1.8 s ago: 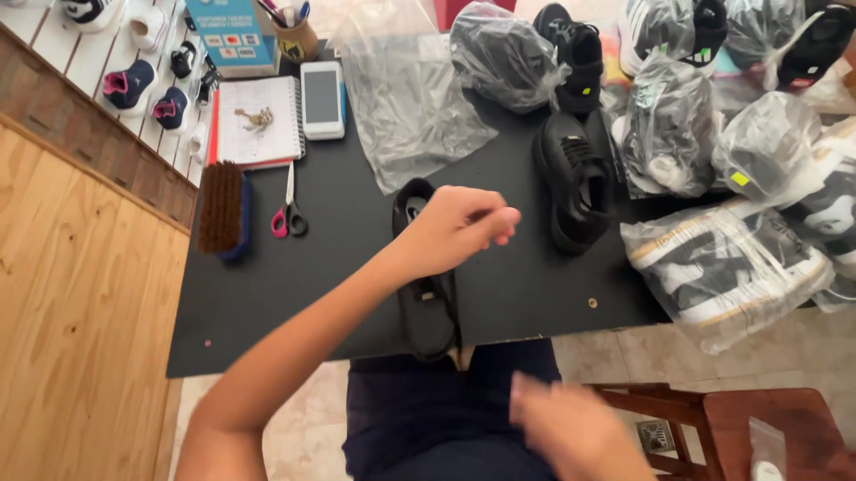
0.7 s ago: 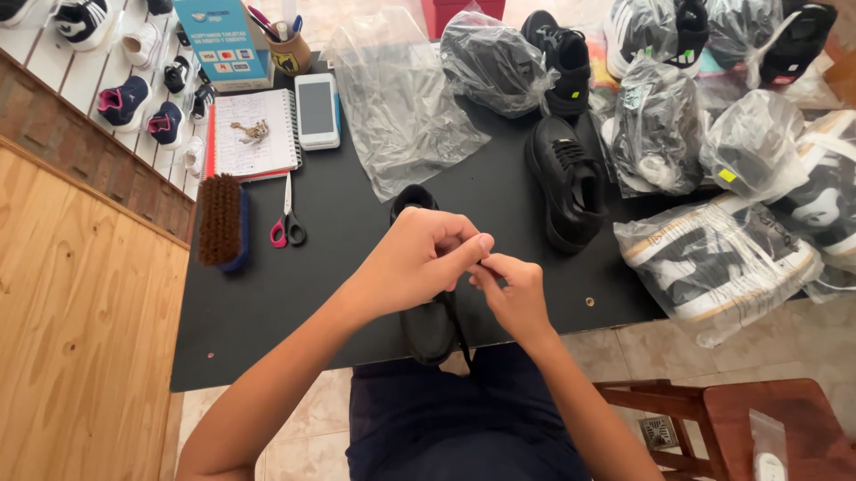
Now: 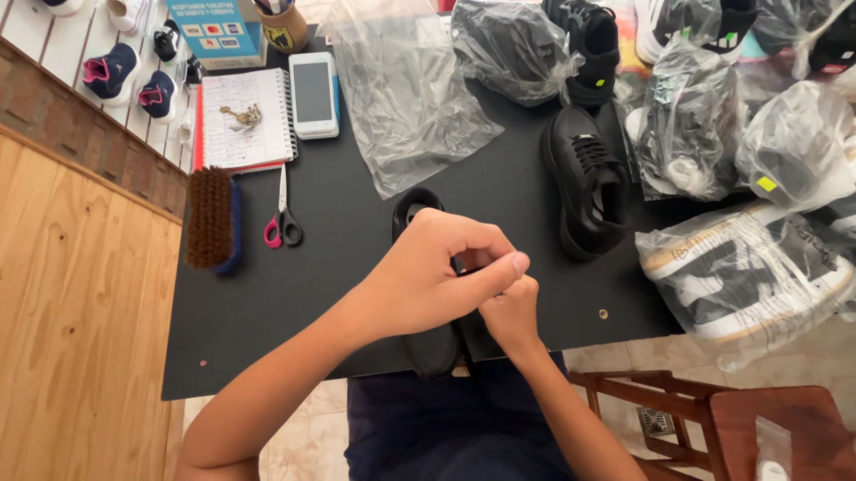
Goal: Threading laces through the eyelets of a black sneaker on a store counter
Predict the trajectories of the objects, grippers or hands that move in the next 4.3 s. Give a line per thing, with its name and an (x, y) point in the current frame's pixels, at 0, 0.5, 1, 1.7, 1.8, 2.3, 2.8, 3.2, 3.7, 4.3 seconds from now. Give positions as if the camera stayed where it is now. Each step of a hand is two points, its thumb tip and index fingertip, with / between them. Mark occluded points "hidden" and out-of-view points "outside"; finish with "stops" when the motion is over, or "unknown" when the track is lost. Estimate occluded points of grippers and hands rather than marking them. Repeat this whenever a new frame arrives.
black sneaker: (432, 341) (432, 341) (432, 341) (431, 292) stops
black shoelace: (463, 274) (510, 258) (481, 282) (479, 291) (480, 290) (476, 298) (474, 292) (467, 294) (466, 309) (463, 313)
left hand: (514, 259)/(519, 279) (548, 248)/(534, 257) (607, 331)/(587, 317) (432, 286)/(428, 281) (433, 286)/(430, 281) (438, 283)/(440, 286) (439, 283)/(438, 285) (439, 280)/(441, 283) (443, 280)/(442, 286) (412, 266)/(408, 268)
right hand: (476, 272)/(481, 283) (472, 270)/(481, 274) (459, 278)/(467, 279) (454, 274)/(464, 283) (455, 275)/(464, 284) (453, 284)/(458, 291) (450, 280)/(458, 287) (449, 291)/(451, 284) (449, 299)/(455, 281) (446, 303)/(455, 284)

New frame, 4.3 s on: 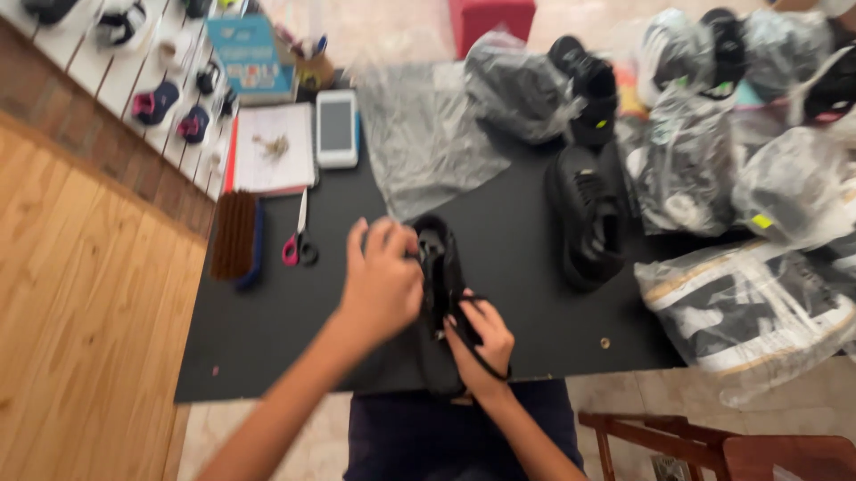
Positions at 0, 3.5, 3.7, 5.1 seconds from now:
black shoelace: (464, 327) hidden hidden (378, 313)
right hand: (449, 318)/(458, 300) (452, 262)/(440, 257) (453, 265)/(436, 259) (446, 313)/(438, 306)

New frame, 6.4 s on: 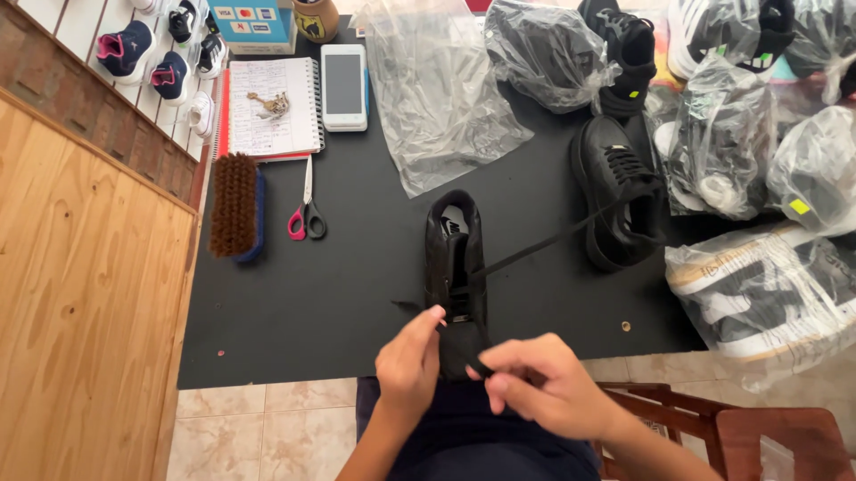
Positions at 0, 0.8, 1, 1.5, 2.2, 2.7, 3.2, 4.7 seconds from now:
black sneaker: (455, 283) (455, 283) (455, 283) (452, 288) (460, 290) (458, 291) (455, 290) (496, 341)
black shoelace: (468, 363) (419, 352) (391, 342) (394, 320) (392, 313) (587, 216) (518, 204) (531, 296)
left hand: (430, 327)/(436, 312) (430, 296)/(428, 291) (430, 292)/(426, 287) (432, 285)/(435, 280) (446, 277)/(465, 257) (424, 279)/(448, 276) (450, 277)/(444, 276) (529, 285)/(527, 302)
right hand: (491, 378)/(475, 374) (415, 442)/(393, 412) (464, 293)/(457, 289) (449, 284)/(446, 278) (460, 283)/(455, 283) (781, 132)/(807, 127) (710, 46)/(746, 36) (522, 300)/(522, 298)

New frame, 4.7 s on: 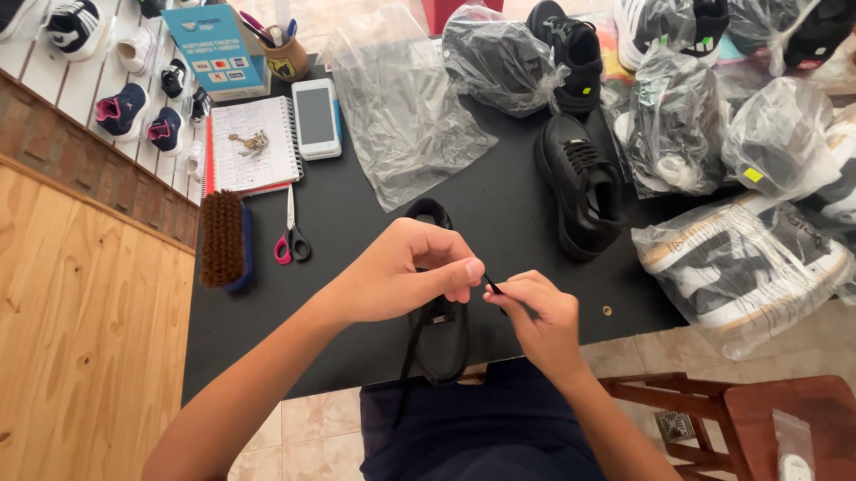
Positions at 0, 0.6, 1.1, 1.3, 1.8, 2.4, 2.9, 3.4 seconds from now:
black sneaker: (436, 318) (436, 318) (436, 318) (436, 318) (436, 318) (445, 288) (451, 286) (449, 293)
black shoelace: (490, 285) (480, 288) (496, 255) (518, 253) (409, 382) (479, 292) (485, 290) (488, 298)
left hand: (477, 272)/(479, 288) (510, 256)/(512, 275) (528, 241)/(507, 258) (538, 239)/(512, 259) (551, 244)/(524, 266) (439, 275)/(436, 267) (454, 279)/(451, 274) (455, 276)/(456, 277)
right hand: (489, 292)/(489, 290) (484, 273)/(485, 282) (477, 281)/(478, 291) (478, 284)/(478, 292) (487, 291)/(485, 295) (463, 266)/(467, 266) (476, 267)/(481, 266) (476, 272)/(475, 272)

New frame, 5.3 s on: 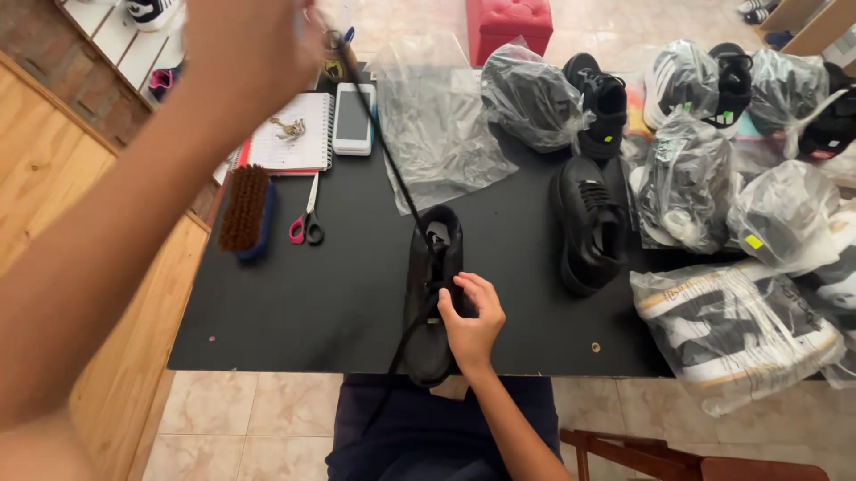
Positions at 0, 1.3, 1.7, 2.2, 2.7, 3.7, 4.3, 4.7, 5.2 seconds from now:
black sneaker: (432, 294) (432, 288) (417, 264) (417, 264) (417, 264) (417, 264) (421, 275) (425, 286) (426, 287)
black shoelace: (412, 211) (382, 267) (424, 293) (441, 365) (419, 346) (395, 336) (370, 306) (370, 304) (379, 288)
left hand: (327, 19)/(320, 25) (282, 251)/(276, 212) (426, 320)/(419, 288) (395, 321)/(402, 306) (414, 359)/(402, 332) (396, 307)/(400, 303) (410, 282)/(413, 280) stops
right hand: (446, 291)/(453, 278) (437, 295)/(438, 290) (425, 299)/(427, 310) (457, 379)/(443, 395) (419, 371)/(420, 388) (380, 387)/(395, 390) (441, 273)/(436, 268) (431, 284)/(429, 279) (426, 281)/(424, 279)

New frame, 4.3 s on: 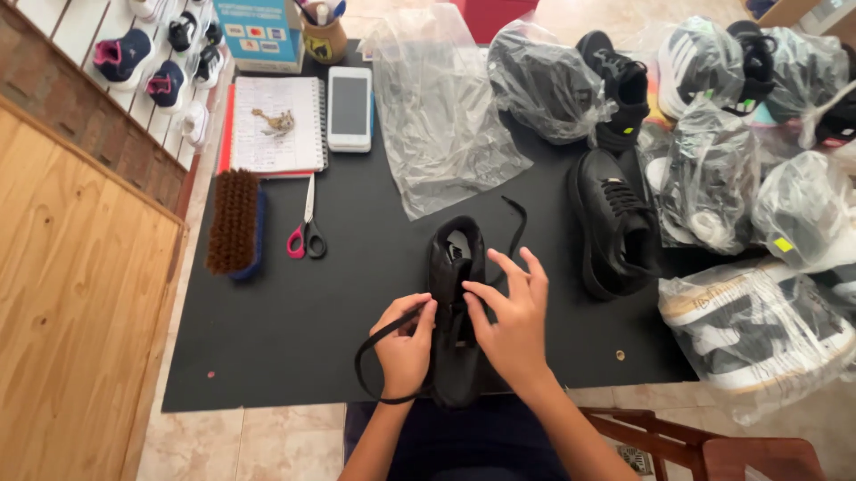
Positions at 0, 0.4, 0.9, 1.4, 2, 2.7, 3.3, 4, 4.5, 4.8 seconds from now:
black sneaker: (456, 310) (454, 315) (455, 315) (467, 304) (461, 312) (471, 307) (483, 308) (476, 301) (470, 300) (478, 298)
black shoelace: (388, 331) (388, 330) (395, 311) (408, 318) (439, 319) (450, 304) (525, 274) (561, 247) (478, 193) (459, 242)
left hand: (431, 303)/(433, 300) (429, 299)/(431, 298) (435, 302)/(435, 294) (452, 300)/(470, 284) (462, 308)/(470, 292) (461, 306)/(471, 297) (458, 308)/(462, 299) (453, 300)/(459, 284) (453, 275)/(450, 277) (466, 266)/(466, 271)
right hand: (469, 297)/(463, 292) (453, 304)/(451, 298) (448, 301)/(445, 298) (465, 301)/(464, 300) (473, 299)/(472, 297) (472, 303)/(466, 303) (575, 248)/(571, 249) (777, 88)/(758, 108) (570, 17)/(590, 52) (487, 297)/(490, 263)

